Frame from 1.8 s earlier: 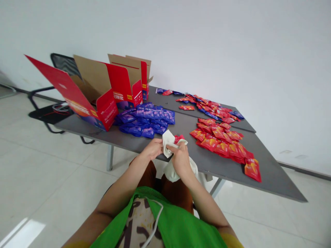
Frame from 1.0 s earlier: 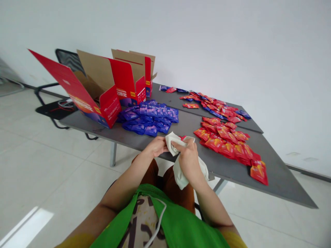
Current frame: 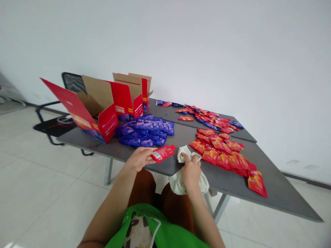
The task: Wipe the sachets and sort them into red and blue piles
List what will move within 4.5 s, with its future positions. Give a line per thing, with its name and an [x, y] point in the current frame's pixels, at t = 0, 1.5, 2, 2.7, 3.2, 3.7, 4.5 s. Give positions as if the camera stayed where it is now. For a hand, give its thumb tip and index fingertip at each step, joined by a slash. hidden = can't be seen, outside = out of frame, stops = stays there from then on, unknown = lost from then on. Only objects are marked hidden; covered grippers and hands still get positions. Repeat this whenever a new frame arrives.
white cloth: [185, 169] [196, 167] [193, 168] [187, 169] [190, 180] [187, 164] [186, 167]
red sachet: [186, 118] [186, 118] [188, 119] [173, 130] [176, 156] [180, 159] [177, 159]
left hand: [156, 151]/[159, 150] [194, 117]/[194, 118] [194, 115]/[191, 115] [176, 123]/[179, 124] [185, 151]/[190, 147] [178, 172]/[183, 166] [179, 166]/[178, 169]
right hand: [189, 164]/[183, 153] [195, 172]/[188, 159] unknown

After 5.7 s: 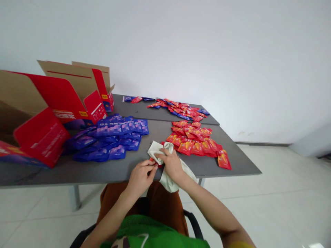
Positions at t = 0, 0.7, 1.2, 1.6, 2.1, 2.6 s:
white cloth: [168, 167] [177, 161] [149, 167] [163, 164] [152, 171] [159, 161]
red sachet: [155, 163] [159, 149] [153, 147] [145, 159] [158, 148] [144, 162]
left hand: [157, 167]/[161, 170] [159, 156]/[154, 146] [142, 155]/[144, 156] [142, 159]/[148, 156] [147, 154]/[149, 155] [144, 160]/[148, 156]
right hand: [164, 159]/[155, 154] [190, 157]/[176, 148] [148, 164]/[134, 164] [167, 151]/[156, 146] [153, 163]/[139, 164] [166, 155]/[151, 150]

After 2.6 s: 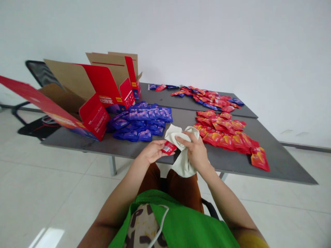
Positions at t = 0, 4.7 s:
white cloth: [183, 148] [182, 138]
left hand: [169, 145]/[172, 142] [180, 88]/[185, 82]

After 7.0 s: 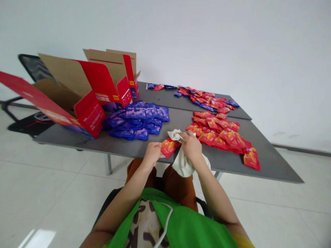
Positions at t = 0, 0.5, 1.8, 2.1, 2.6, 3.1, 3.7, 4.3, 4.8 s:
white cloth: [183, 155] [178, 153] [197, 144] [179, 155] [174, 154] [175, 156] [179, 154] [185, 154] [203, 141]
red sachet: [169, 147] [167, 152] [172, 139] [172, 150] [167, 148] [171, 136] [172, 134] [170, 145] [168, 137]
left hand: [163, 145]/[165, 145] [163, 149]/[165, 149] [167, 151]/[169, 145] [173, 164]/[174, 153] [164, 153]/[165, 154] [164, 156]/[164, 158] [165, 155]/[165, 156] [175, 157]/[166, 154] [171, 146]/[170, 148]
right hand: [181, 140]/[178, 136] [180, 144]/[176, 140] [204, 129]/[204, 121] [178, 144]/[171, 137] [173, 137]/[168, 135] [174, 152]/[164, 151] [177, 148]/[167, 145] [185, 134]/[178, 129] [216, 144]/[213, 124]

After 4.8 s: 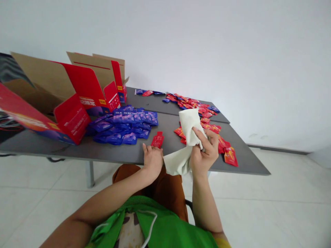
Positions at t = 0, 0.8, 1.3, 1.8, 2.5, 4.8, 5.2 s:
white cloth: [187, 141] [165, 160] [166, 156] [166, 149] [176, 168] [171, 156] [167, 160]
red sachet: [157, 141] [157, 152] [146, 137] [181, 117] [209, 127] hidden hidden
blue sachet: [166, 101] [166, 101] [166, 101] [166, 101] [166, 101] [170, 105] [157, 154]
left hand: [160, 148]/[159, 151] [156, 150]/[153, 158] [144, 139]/[141, 146] [176, 113]/[178, 110] [206, 128]/[206, 131] [165, 103]/[164, 104] [153, 151]/[155, 151]
right hand: [198, 143]/[195, 126] [168, 147]/[161, 143] [170, 147]/[164, 142] [162, 149]/[159, 148] [160, 150]/[159, 145] [173, 146]/[169, 141] [168, 149]/[164, 139]

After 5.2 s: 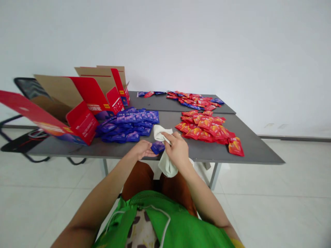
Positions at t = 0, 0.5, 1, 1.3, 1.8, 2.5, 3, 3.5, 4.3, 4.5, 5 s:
white cloth: [167, 152] [170, 154] [169, 153] [171, 152] [171, 146] [171, 148] [172, 148] [173, 147] [169, 144] [160, 155] [165, 148]
blue sachet: [158, 147] [157, 145] [157, 140] [157, 140] [159, 140] [158, 140] [162, 128] [159, 137] [152, 132] [160, 137] [153, 145]
left hand: [154, 146]/[156, 146] [152, 144]/[155, 146] [154, 144]/[156, 146] [151, 146]/[153, 143] [157, 148]/[160, 145] [156, 145]/[159, 146] [156, 147]/[160, 145] [156, 147]/[159, 146] [149, 135]/[153, 134] [153, 139]/[155, 138] [152, 140]/[154, 139]
right hand: [166, 142]/[162, 133] [169, 138]/[166, 136] [166, 140]/[161, 138] [168, 137]/[163, 134] [166, 131]/[164, 131] [163, 132]/[160, 131] [164, 138]/[159, 139] [170, 129]/[164, 125] [175, 140]/[163, 134] [161, 143]/[150, 139] [164, 137]/[156, 135]

